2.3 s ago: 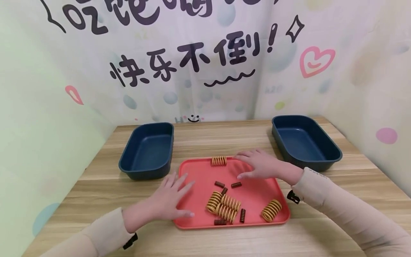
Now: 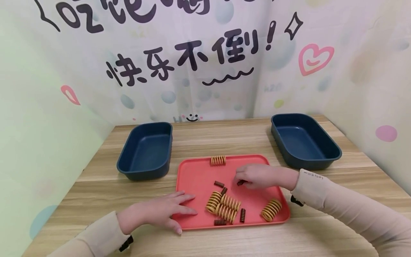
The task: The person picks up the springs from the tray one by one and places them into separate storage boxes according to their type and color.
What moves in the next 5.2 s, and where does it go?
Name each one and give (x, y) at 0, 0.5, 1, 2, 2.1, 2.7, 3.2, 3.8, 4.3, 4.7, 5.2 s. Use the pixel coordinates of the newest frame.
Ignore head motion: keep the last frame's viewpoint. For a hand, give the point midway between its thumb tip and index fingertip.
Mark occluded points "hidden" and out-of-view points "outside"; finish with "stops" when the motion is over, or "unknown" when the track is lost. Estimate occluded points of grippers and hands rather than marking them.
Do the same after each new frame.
small brown spring: (241, 183) (241, 181) (245, 168) (274, 125) (276, 123) (284, 114) (286, 117) (290, 119) (289, 121) (289, 127) (289, 134)
right hand: (238, 185) (238, 184) (242, 170) (270, 128) (272, 126) (279, 117) (283, 118) (286, 122) (285, 124) (286, 131) (289, 139)

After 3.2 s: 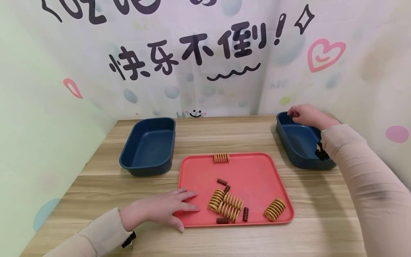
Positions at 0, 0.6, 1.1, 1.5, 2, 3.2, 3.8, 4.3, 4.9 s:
small brown spring: (293, 115) (297, 117) (297, 119) (296, 126) (296, 133) (296, 139) stops
right hand: (289, 117) (293, 120) (292, 122) (292, 130) (295, 138) (294, 129) (281, 120) (250, 140) (227, 165)

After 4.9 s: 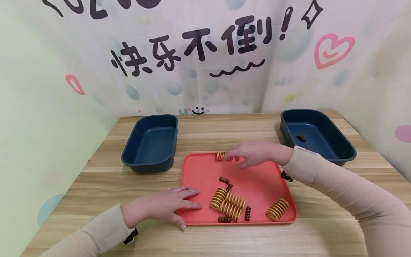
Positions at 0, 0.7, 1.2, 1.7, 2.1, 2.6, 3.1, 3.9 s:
small brown spring: (224, 180) (224, 180) (223, 180) (224, 180) (226, 175) (231, 167) (244, 150) (272, 119)
right hand: (229, 164) (223, 178) (222, 180) (223, 180) (225, 175) (231, 167) (244, 151) (271, 122)

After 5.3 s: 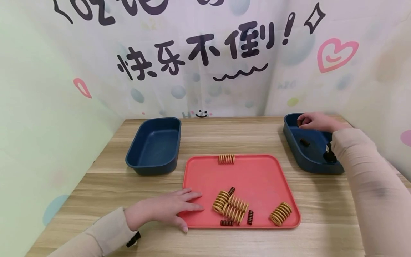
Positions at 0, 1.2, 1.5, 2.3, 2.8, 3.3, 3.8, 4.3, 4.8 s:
small brown spring: (299, 123) (300, 136) (299, 136) (301, 138) stops
right hand: (298, 126) (298, 138) (298, 139) (300, 141) (301, 136) (291, 119) (262, 129) (242, 153) (233, 173)

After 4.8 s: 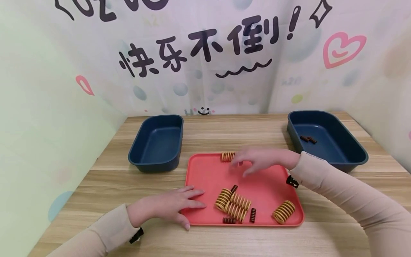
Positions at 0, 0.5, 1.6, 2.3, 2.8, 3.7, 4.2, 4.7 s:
small brown spring: (234, 188) (234, 188) (235, 187) (251, 158) (269, 134) (298, 117) (303, 118) (306, 125)
right hand: (235, 172) (234, 185) (236, 186) (252, 159) (270, 137) (298, 119) (303, 120) (306, 128)

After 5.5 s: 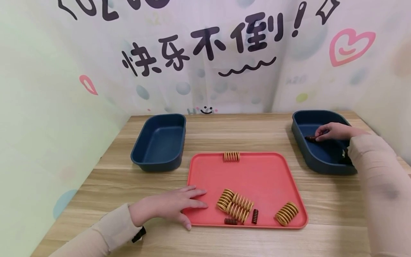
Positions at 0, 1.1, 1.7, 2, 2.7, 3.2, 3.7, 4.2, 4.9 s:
right hand: (314, 139) (313, 140) (311, 128) (304, 121) (280, 134) (262, 168) (259, 198) (259, 211) (252, 212)

